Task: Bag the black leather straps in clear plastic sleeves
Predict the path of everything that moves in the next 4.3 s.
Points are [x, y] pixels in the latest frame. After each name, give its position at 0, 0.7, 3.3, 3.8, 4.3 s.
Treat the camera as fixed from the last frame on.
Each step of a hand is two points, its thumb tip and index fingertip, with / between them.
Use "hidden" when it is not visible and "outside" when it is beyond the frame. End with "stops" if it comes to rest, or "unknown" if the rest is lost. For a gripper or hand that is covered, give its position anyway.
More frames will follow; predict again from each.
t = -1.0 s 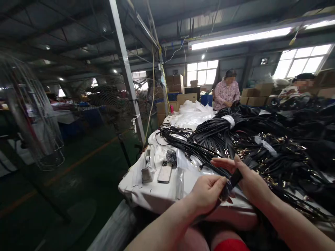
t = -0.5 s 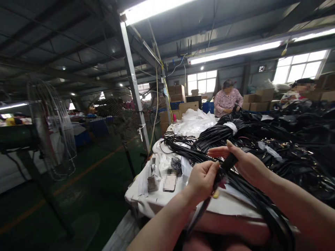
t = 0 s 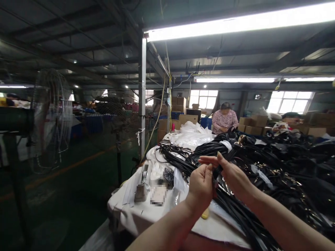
black leather strap in clear sleeve: [216, 174] [217, 159] outside [227, 248] [315, 166]
left hand: [210, 165]/[213, 180] [210, 151]/[218, 168] unknown
right hand: [218, 152]/[202, 159] [205, 136]/[194, 150] outside [241, 239]/[238, 232] unknown

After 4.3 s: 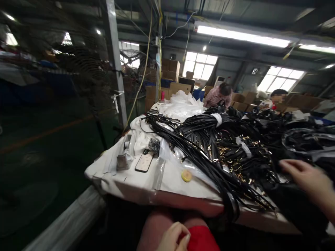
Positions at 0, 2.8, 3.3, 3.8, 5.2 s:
clear plastic sleeve: hidden [189, 166] [187, 173] [196, 176] [198, 178]

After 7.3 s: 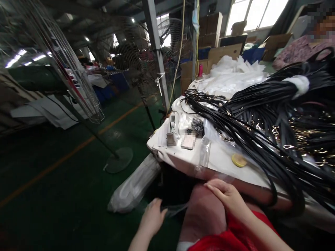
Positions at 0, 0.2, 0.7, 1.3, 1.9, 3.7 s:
clear plastic sleeve: [179, 208] [208, 194] [223, 196] [227, 205] [230, 203] [232, 183]
right hand: [208, 186]/[205, 189] [212, 193]/[208, 194] [224, 197]/[228, 204] [227, 199]/[237, 211] [231, 197]/[232, 203] unknown

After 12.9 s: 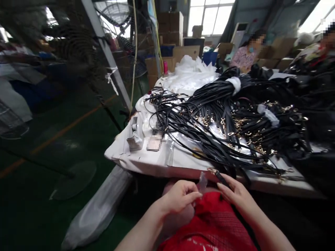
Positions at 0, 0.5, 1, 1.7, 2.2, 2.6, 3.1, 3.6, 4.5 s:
clear plastic sleeve: [202, 184] [202, 195] [202, 208] [185, 208] [192, 212] [188, 215] [160, 229] [159, 230] [163, 217]
black leather strap with gold clasp: [221, 178] [228, 187] [215, 191] [209, 205] [204, 209] [197, 207] [175, 222] [170, 228] [179, 212]
right hand: [217, 181]/[212, 176] [219, 204]/[216, 199] [211, 194]/[209, 197] [210, 209]/[203, 206] [206, 212]/[200, 215] [197, 212]/[200, 214] [188, 213]/[194, 218] [177, 226]/[185, 227] [192, 209]/[201, 214]

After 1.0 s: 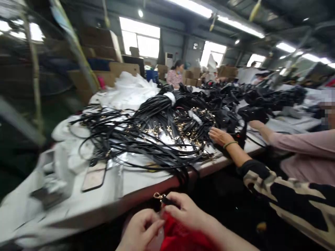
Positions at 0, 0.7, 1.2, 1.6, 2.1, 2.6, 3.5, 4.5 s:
clear plastic sleeve: [159, 230] [139, 248] [147, 245] outside outside outside outside outside
black leather strap with gold clasp: [167, 202] [161, 223] [158, 232] [152, 234] outside outside outside [141, 250]
left hand: [163, 220]/[154, 237] outside outside/[153, 249] [149, 235]/outside outside outside outside [138, 241]/outside
right hand: [163, 209]/[163, 212] [161, 227]/[157, 228] [158, 234]/[156, 241] [153, 241]/[157, 240] [146, 249]/[155, 249] outside [150, 241]/[162, 237] [140, 248]/[153, 241]

